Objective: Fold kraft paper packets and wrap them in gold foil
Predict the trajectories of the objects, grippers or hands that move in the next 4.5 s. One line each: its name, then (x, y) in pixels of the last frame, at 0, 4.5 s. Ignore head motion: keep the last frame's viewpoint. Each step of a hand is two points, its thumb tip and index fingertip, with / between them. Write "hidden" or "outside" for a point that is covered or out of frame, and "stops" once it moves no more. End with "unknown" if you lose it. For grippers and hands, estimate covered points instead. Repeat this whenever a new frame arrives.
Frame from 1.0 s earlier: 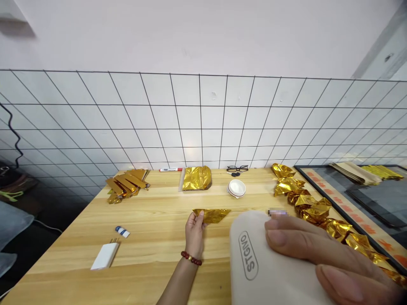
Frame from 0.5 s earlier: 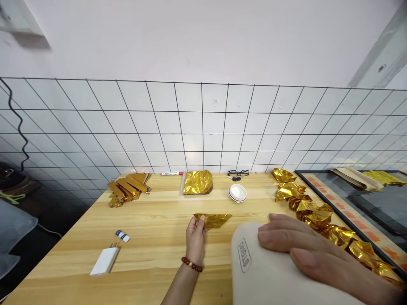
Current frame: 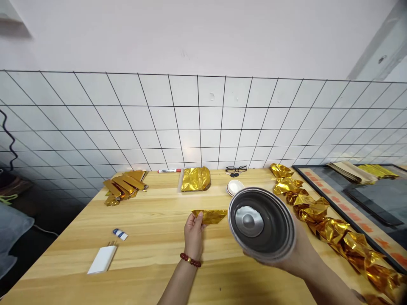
cream STGIVO tumbler: (262, 225) (287, 286)
right hand: (248, 243)/(251, 197) outside/(297, 256)

